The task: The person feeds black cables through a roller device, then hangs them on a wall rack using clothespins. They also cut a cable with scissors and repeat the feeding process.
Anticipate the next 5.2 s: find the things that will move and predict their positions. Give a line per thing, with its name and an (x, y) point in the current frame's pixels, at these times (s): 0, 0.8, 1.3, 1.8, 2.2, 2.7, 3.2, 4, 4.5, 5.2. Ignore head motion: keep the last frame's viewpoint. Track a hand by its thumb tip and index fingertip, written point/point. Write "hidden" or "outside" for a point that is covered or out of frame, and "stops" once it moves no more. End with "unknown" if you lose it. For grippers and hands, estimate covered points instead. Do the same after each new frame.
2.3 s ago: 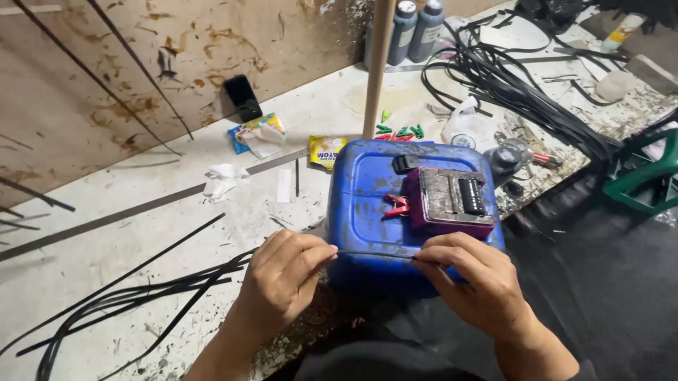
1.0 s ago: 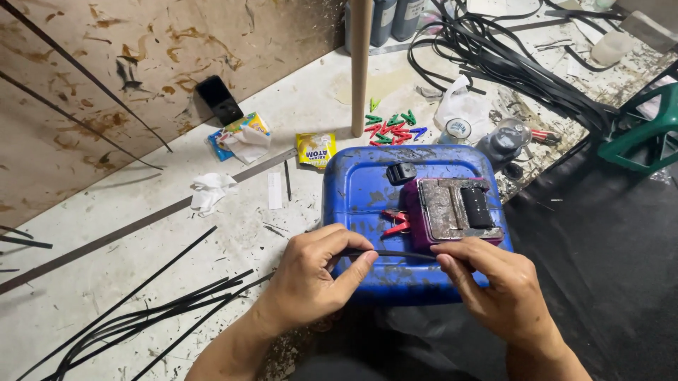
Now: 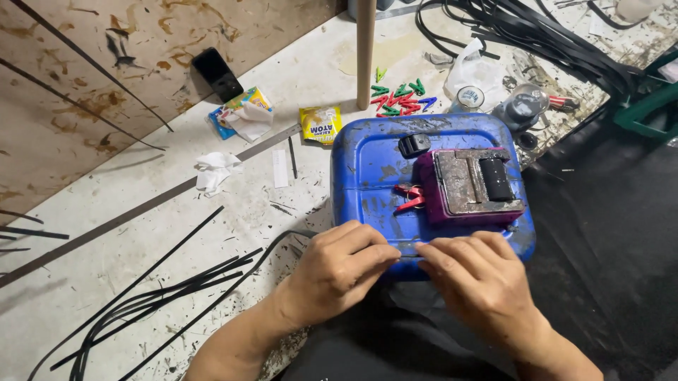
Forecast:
long flat black cable: (301, 233) (384, 245) (394, 253) (393, 257) (397, 256) (388, 248) (392, 237) (429, 228) (464, 179) (461, 182)
left hand: (393, 256)/(397, 254) (364, 249)/(364, 246) (375, 257)/(373, 252) (372, 259)/(374, 255) (364, 260)/(374, 255) (349, 246)/(353, 245) (372, 250)/(376, 217) (417, 235)/(418, 227) (449, 188)/(453, 184) (445, 189)/(449, 182)
right hand: (422, 261)/(417, 249) (458, 257)/(463, 261) (445, 274)/(444, 254) (439, 263)/(439, 259) (440, 260)/(441, 254) (452, 262)/(449, 247) (439, 257)/(437, 247) (468, 237)/(445, 223) (509, 178)/(487, 176) (497, 180)/(482, 177)

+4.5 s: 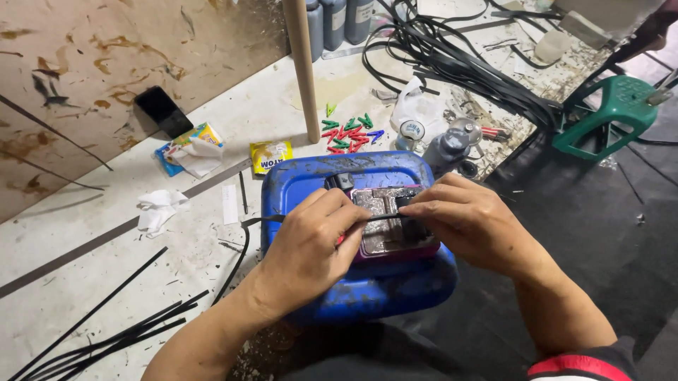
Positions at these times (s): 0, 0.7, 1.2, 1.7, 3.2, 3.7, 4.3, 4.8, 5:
long flat black cable: (379, 217) (379, 219) (392, 217) (303, 213) (415, 212) (418, 213) stops
left hand: (365, 226)/(367, 223) (364, 227)/(366, 220) (374, 225)/(377, 222) (397, 217)/(395, 222) stops
right hand: (420, 214)/(402, 213) (414, 215)/(401, 213) (424, 216)/(414, 214) (427, 209)/(418, 216) (462, 208)/(453, 210) (455, 211)/(452, 212) (458, 211)/(459, 212) (452, 210)/(452, 212) (447, 211)/(449, 211)

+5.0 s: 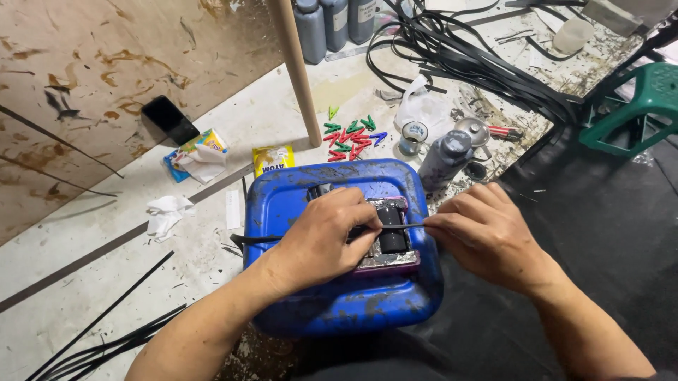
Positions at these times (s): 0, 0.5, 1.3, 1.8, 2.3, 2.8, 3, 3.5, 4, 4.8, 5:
right hand: (426, 225)/(428, 225) (434, 226)/(438, 227) (397, 226)/(400, 229) (398, 228)/(401, 228) (407, 229)/(412, 228) (413, 232)/(416, 227) (412, 231)/(418, 231) (409, 231)/(416, 232) (412, 232)/(419, 231) (422, 229)/(425, 230) (407, 227)/(411, 234)

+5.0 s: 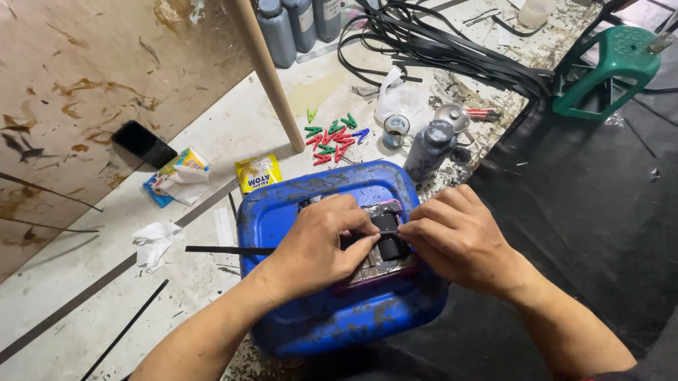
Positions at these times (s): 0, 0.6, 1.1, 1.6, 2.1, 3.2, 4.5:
long flat black cable: (390, 233) (398, 230) (397, 229) (397, 230) (396, 229) (411, 225) (418, 224)
left hand: (372, 241)/(372, 237) (370, 240)/(370, 238) (370, 238)/(370, 238) (371, 238)/(369, 238) (371, 236)/(369, 236) (374, 236)/(373, 236) (379, 236)/(399, 229)
right hand: (401, 230)/(406, 236) (415, 228)/(420, 233) (413, 225)/(420, 231) (413, 225)/(416, 230) (412, 224)/(416, 229) (432, 223)/(437, 223) (432, 219)/(439, 221)

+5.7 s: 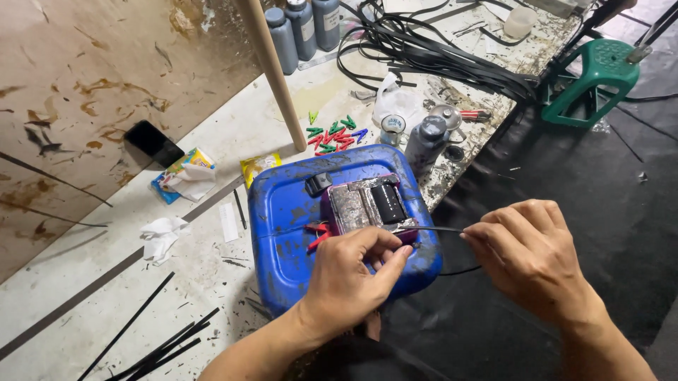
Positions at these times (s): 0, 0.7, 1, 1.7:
long flat black cable: (445, 229) outside outside outside
left hand: (410, 250)/(400, 252) outside outside outside
right hand: (465, 230)/(475, 235) outside outside outside

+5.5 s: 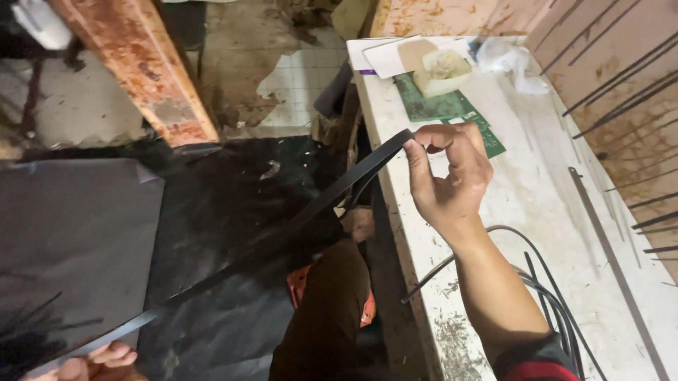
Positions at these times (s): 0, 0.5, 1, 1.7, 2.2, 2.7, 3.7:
long flat black cable: (291, 225) (362, 128) outside hidden hidden hidden hidden
right hand: (409, 135)/(416, 140) outside outside outside outside unknown

